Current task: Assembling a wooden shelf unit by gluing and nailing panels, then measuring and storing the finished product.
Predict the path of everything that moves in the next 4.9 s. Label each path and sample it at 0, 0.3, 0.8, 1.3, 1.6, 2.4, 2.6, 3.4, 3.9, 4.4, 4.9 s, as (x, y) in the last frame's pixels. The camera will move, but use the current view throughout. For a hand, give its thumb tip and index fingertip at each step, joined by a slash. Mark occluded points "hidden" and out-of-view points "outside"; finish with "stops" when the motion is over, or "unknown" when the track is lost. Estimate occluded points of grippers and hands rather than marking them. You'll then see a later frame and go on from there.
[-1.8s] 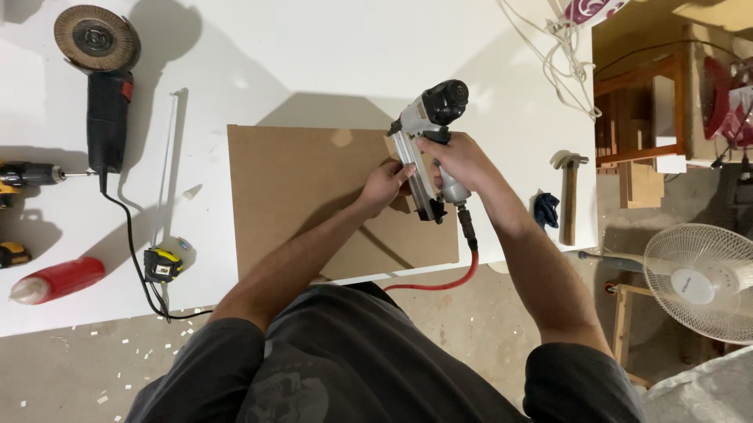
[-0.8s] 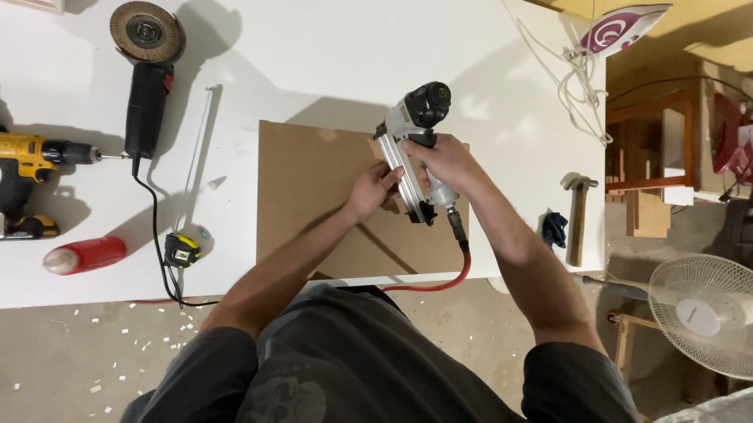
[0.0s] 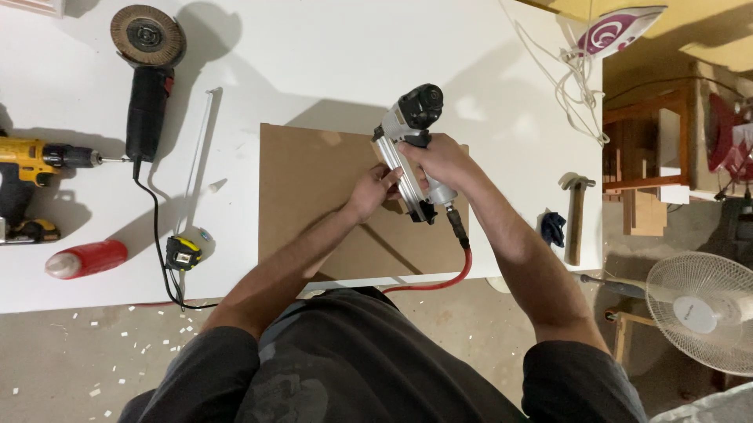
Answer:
pneumatic nail gun: (412, 143) (398, 138) (349, 136) (347, 135) (345, 136) (531, 256) (532, 230) (498, 192) (501, 199) stops
yellow and black tape measure: (184, 251) (184, 251) (184, 251) (184, 251) (184, 251) (184, 251) (184, 251) (184, 251) (185, 238) (306, 224) (432, 177)
small pencil stub: hidden hidden hidden hidden hidden hidden hidden hidden hidden (220, 255) (176, 229)
left hand: (405, 166)/(400, 173) (390, 165)/(385, 173) (352, 161)/(349, 166) (347, 159)/(345, 162) (347, 159)/(345, 162) (359, 180)/(334, 134) (360, 163)/(325, 124) (293, 233)/(285, 237) (197, 247)/(166, 232) (331, 239)/(301, 215) (203, 227)/(180, 235)
right hand: (401, 150)/(411, 163) (386, 144)/(402, 163) (328, 147)/(354, 173) (323, 145)/(351, 176) (322, 146)/(348, 175) (517, 263)/(516, 267) (514, 243)/(528, 240) (476, 200)/(488, 195) (497, 198)/(506, 194) (315, 277)/(330, 206) (423, 183)/(420, 165)

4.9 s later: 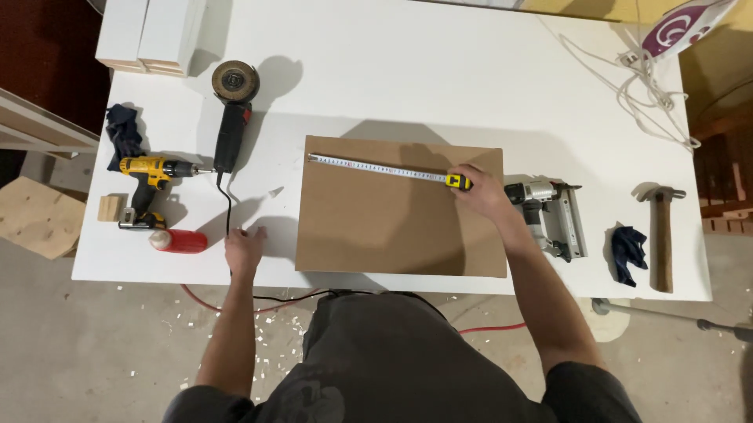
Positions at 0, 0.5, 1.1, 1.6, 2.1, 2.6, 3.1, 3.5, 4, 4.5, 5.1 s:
yellow and black tape measure: (458, 181) (451, 165) stops
small pencil stub: (245, 233) hidden hidden hidden (408, 165) (403, 169) stops
left hand: (264, 230)/(246, 237) (252, 231)/(252, 237) (386, 194)/(379, 189) (319, 129)/(319, 136) (309, 154)/(301, 151) (309, 158)/(304, 157) stops
right hand: (451, 188)/(448, 172) (446, 176)/(443, 154) (410, 190)/(413, 169) (411, 173)/(414, 168) (399, 164)/(400, 160) (394, 171)/(393, 165) stops

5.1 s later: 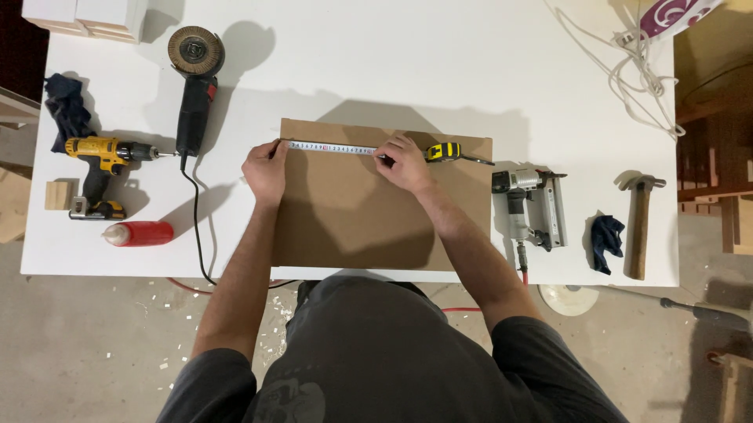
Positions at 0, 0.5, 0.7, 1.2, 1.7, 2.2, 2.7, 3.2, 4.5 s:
yellow and black tape measure: (442, 152) (443, 156) (442, 167) (442, 191) (441, 196) (441, 195) (443, 200) (442, 234) (442, 246)
small pencil stub: (385, 160) (390, 162) (389, 174) (386, 193) (384, 196) (384, 195) (387, 198) (385, 234) (382, 244)
left hand: (288, 142)/(280, 142) (287, 147)/(280, 148) (286, 164)/(279, 164) (282, 184)/(275, 184) (283, 189)/(275, 188) (283, 188)/(275, 187) (285, 191)/(275, 190) (282, 225)/(273, 225) (284, 239)/(273, 239)
right hand: (378, 156)/(374, 155) (380, 161)/(380, 156) (379, 174)/(379, 168) (377, 191)/(375, 186) (376, 192)/(374, 187) (375, 191)/(372, 187) (379, 194)/(377, 189) (375, 230)/(374, 226) (376, 241)/(373, 239)

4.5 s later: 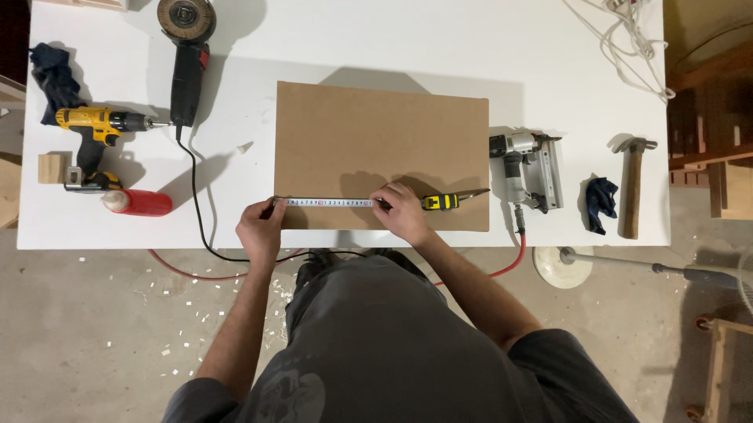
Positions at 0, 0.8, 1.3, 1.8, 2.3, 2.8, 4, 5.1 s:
pneumatic nail gun: (525, 166) (525, 166) (525, 166) (525, 166) (535, 160) (563, 192) (403, 190) (414, 156)
yellow and black tape measure: (440, 202) (347, 202) (230, 214) (244, 207) stops
left hand: (284, 201)/(273, 202) (280, 194)/(276, 182) (235, 208)/(227, 208) (233, 192)/(226, 191) (336, 197)/(333, 193) (426, 241)/(432, 243) (421, 202)/(436, 202) (429, 171)/(439, 171)
right hand: (375, 200)/(372, 199) (342, 220)/(353, 197) (251, 215)/(255, 208) (500, 172)/(511, 167) (515, 180)/(521, 172) (565, 222)/(572, 229) (402, 211)/(441, 206) (411, 177)/(442, 171)

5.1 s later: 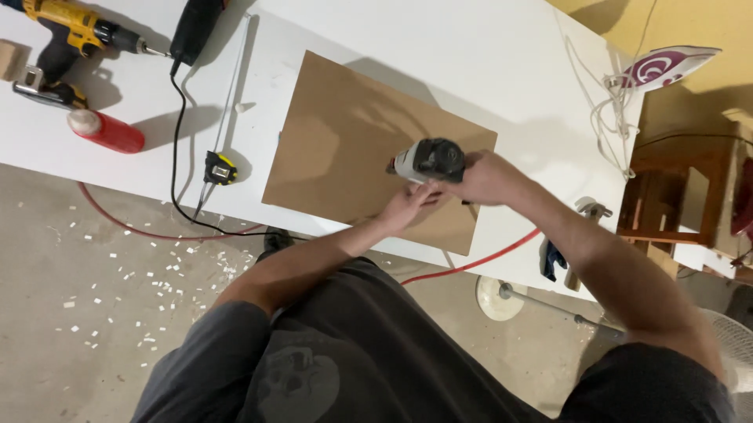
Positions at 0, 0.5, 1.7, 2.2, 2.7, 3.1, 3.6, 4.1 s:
pneumatic nail gun: (431, 163) (431, 142) (422, 139) (421, 137) (441, 99) (439, 105) (436, 105) (432, 108)
left hand: (436, 181)/(442, 184) (433, 158)/(438, 165) (427, 151)/(434, 166) (429, 153)/(435, 164) (445, 114)/(445, 127) (445, 120)/(446, 139) (442, 118)/(444, 137) (440, 117)/(440, 136)
right hand: (428, 183)/(456, 185) (420, 157)/(445, 156) (419, 152)/(448, 155) (421, 152)/(449, 153) (441, 114)/(467, 115) (436, 121)/(463, 120) (435, 119)/(460, 121) (432, 117)/(455, 116)

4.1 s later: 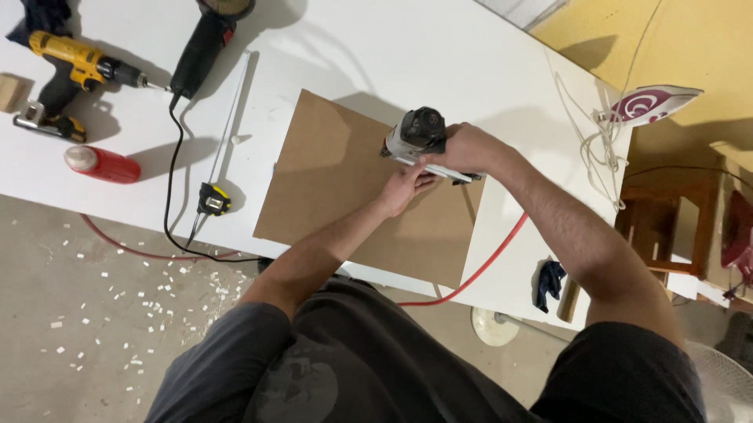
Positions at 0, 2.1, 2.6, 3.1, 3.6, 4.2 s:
pneumatic nail gun: (421, 142) (513, 250) stops
white shelf unit with brown back panel: (369, 192) (380, 193) (383, 183) (392, 186) (442, 185) (460, 191)
left hand: (428, 153)/(429, 170) (306, 170)/(282, 162) (255, 153)/(233, 146) (309, 255)/(241, 217) (316, 214)/(320, 194) (319, 205)/(314, 178)
right hand: (418, 156)/(441, 154) (439, 235)/(441, 228) (467, 210)/(451, 205) (449, 190)/(422, 180) (437, 215)/(445, 185) (448, 212)/(457, 186)

